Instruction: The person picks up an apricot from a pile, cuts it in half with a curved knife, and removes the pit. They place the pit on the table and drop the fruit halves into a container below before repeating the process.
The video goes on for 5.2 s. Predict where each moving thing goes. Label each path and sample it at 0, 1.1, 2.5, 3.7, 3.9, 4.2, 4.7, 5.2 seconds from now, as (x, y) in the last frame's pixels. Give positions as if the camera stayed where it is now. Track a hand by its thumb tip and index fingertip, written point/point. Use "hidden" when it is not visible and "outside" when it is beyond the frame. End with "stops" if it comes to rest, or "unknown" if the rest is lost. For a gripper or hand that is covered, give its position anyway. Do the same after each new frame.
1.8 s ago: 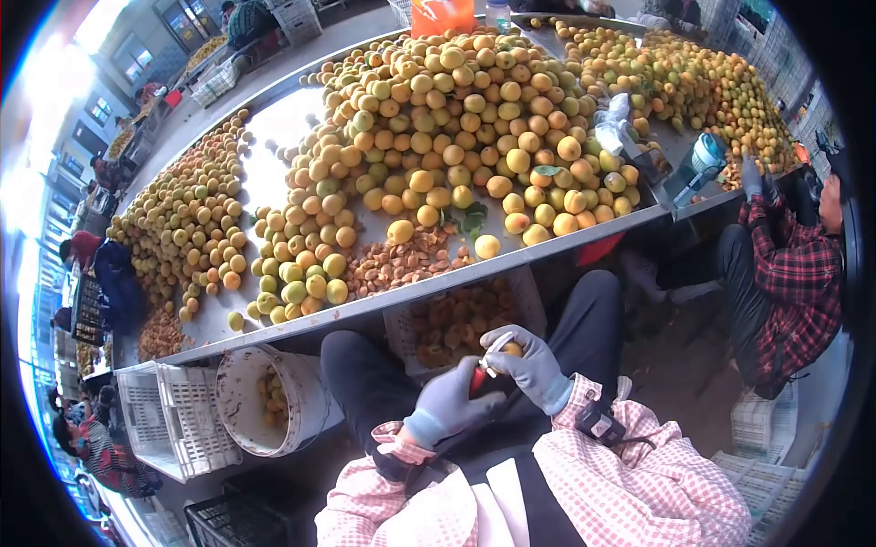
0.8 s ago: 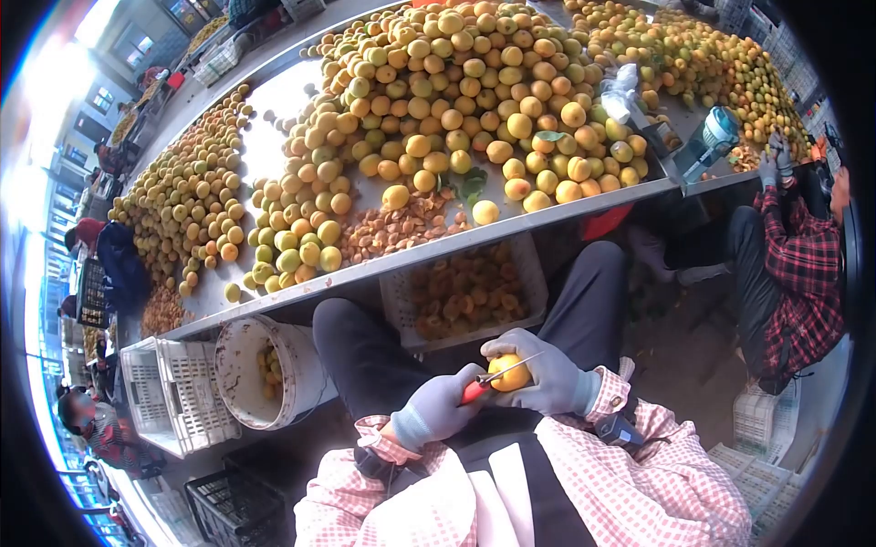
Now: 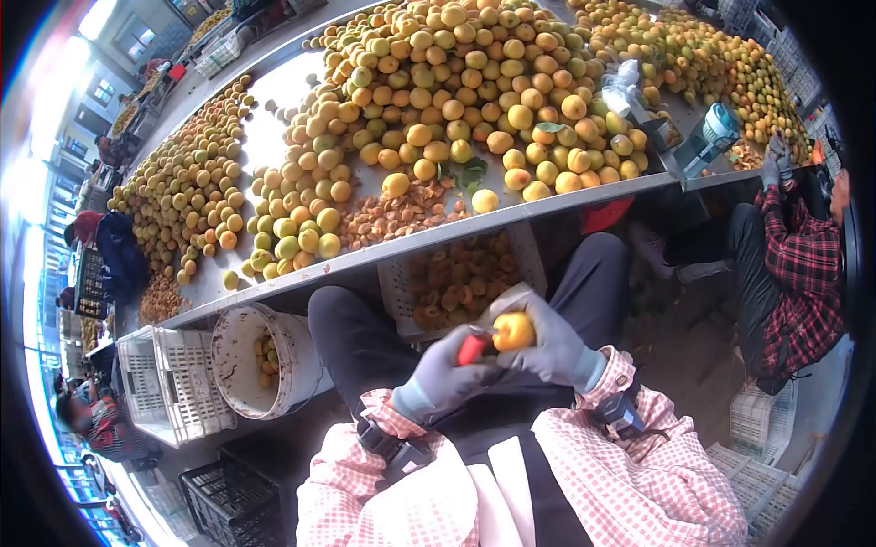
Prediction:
curved knife with red handle: (482, 341) (497, 373) (486, 342) (472, 345) (447, 342) (474, 321) (520, 351) (527, 345)
yellow-orange apricot: (513, 331) (532, 346) (508, 315) (497, 316) (519, 295) (499, 336) (499, 365) (502, 352)
left hand: (491, 359)/(487, 325) (497, 390)/(492, 372) (493, 366)/(488, 358) (479, 368)/(474, 361) (460, 375)/(455, 365) (485, 358)/(471, 309) (508, 389)/(509, 305) (519, 375)/(514, 294)
right hand: (502, 356)/(503, 308) (528, 386)/(515, 323) (523, 310)/(512, 290) (517, 302)/(499, 303) (541, 277)/(511, 292) (513, 304)/(494, 326) (492, 352)/(475, 330) (489, 341)/(482, 326)

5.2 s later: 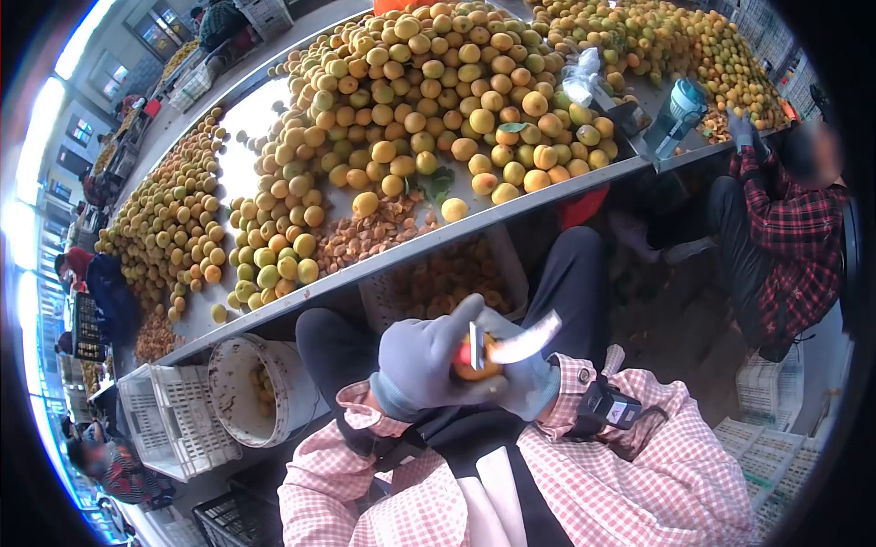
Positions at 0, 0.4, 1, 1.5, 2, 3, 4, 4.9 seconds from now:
curved knife with red handle: (501, 350) (438, 294) (463, 292) (425, 288) (470, 312) (397, 274) (460, 280) (443, 284)
yellow-orange apricot: (476, 360) (471, 333) (478, 329) (461, 322) (467, 345) (421, 313) hidden hidden
apricot half without pit: hidden hidden hidden hidden hidden (486, 301) (516, 315) hidden
left hand: (497, 381)/(480, 301) (475, 325)/(466, 298) (496, 335)/(465, 290) (447, 302)/(449, 298) (490, 356)/(462, 298) (398, 286)/(433, 305) (478, 293)/(485, 307) (458, 303)/(475, 291)
right hand: (461, 350)/(453, 336) (493, 296)/(485, 312) (491, 289)/(489, 306) (467, 286)/(473, 303) (480, 300)/(465, 310) (487, 264)/(471, 286) (504, 311)/(493, 309) (469, 358)/(458, 351)

